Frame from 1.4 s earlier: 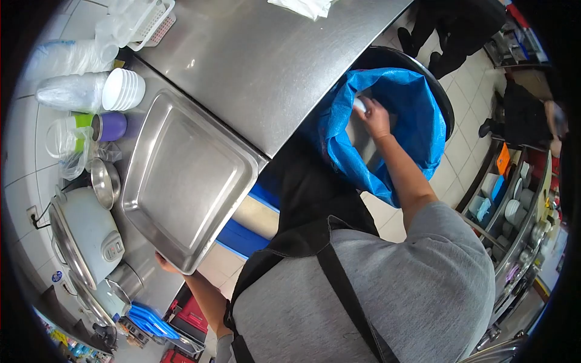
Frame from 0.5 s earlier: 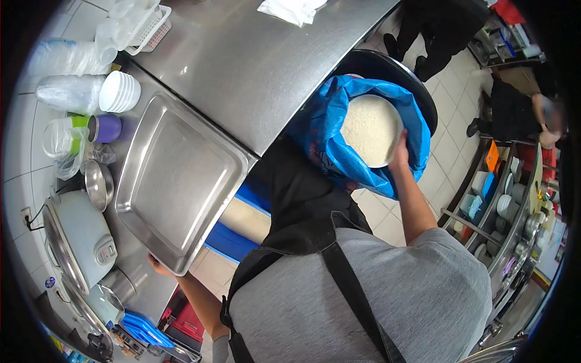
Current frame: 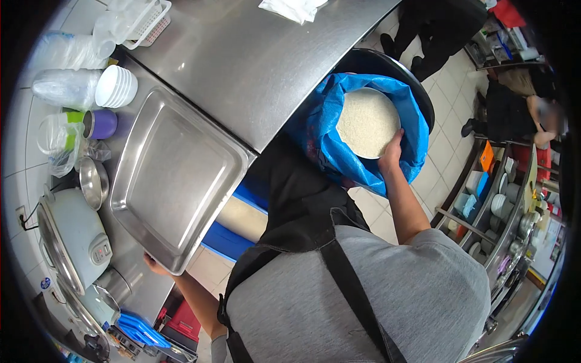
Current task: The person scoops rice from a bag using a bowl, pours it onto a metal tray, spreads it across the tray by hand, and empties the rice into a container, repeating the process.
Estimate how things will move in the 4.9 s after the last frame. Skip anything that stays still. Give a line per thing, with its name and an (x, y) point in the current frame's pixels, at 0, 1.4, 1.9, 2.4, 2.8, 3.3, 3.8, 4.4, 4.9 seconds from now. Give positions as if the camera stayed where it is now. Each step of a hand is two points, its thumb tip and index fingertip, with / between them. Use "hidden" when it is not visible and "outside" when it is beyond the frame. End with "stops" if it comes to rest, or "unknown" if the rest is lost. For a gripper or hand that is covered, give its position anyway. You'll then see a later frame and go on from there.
white bowl: (368, 123) (262, 108) (154, 146) (107, 185) (111, 143) (174, 77) (243, 64) (230, 69) (230, 69)
portion of uncooked rice: (366, 123) (283, 91) (174, 130) (178, 183) stops
right hand: (401, 129)/(388, 132) (313, 55)/(294, 63) (135, 106)/(152, 100) (106, 165)/(87, 165) (113, 122)/(108, 103) (202, 75)/(203, 73) (276, 51)/(276, 48) (318, 28)/(320, 25) (304, 31)/(307, 30)

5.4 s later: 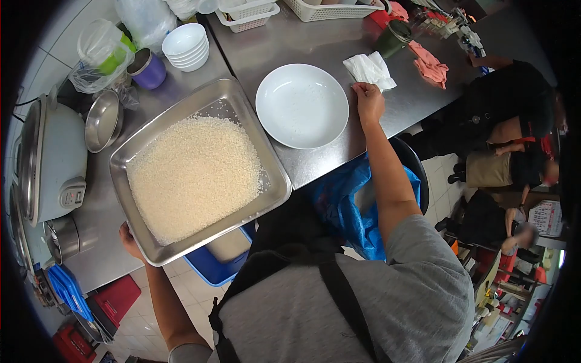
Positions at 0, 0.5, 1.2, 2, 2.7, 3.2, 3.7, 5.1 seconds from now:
white bowl: (301, 106) (301, 106) (301, 106) (301, 106) (301, 106) (301, 106) (301, 106) (315, 69)

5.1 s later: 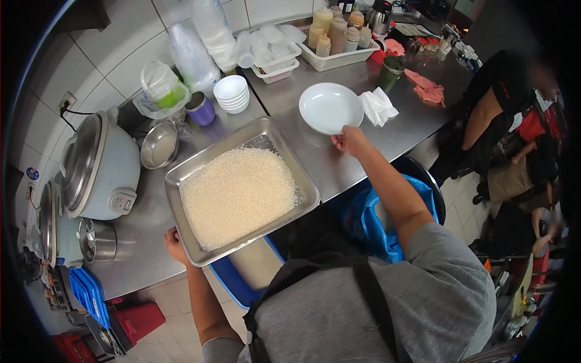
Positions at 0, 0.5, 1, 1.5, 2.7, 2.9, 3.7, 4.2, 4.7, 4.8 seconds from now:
white bowl: (330, 108) (322, 116) stops
left hand: (179, 231)/(177, 229) (157, 236)/(155, 230) (249, 194)/(236, 175) (265, 183)/(256, 162) (277, 157)/(267, 143) (278, 158)/(267, 146) (254, 225)/(262, 212) (235, 189)/(229, 174) (245, 203)/(227, 191) (262, 199)/(243, 186)
right hand: (339, 128)/(333, 131) (350, 154)/(351, 145) (356, 151)/(357, 143) stops

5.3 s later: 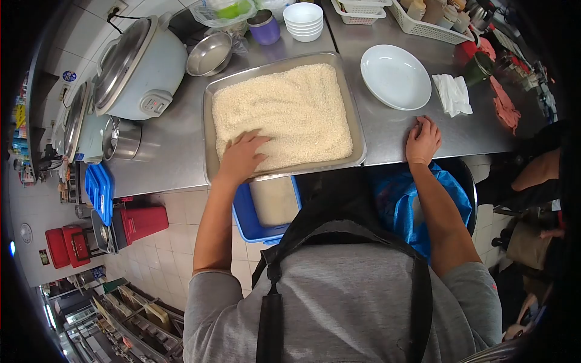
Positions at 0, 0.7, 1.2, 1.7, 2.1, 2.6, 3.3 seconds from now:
left hand: (263, 159)/(267, 138) (333, 142)/(339, 123) (261, 133)/(260, 117) (322, 150)/(321, 137) (248, 162)/(255, 155) (268, 91)/(247, 81) (252, 153)/(255, 137)

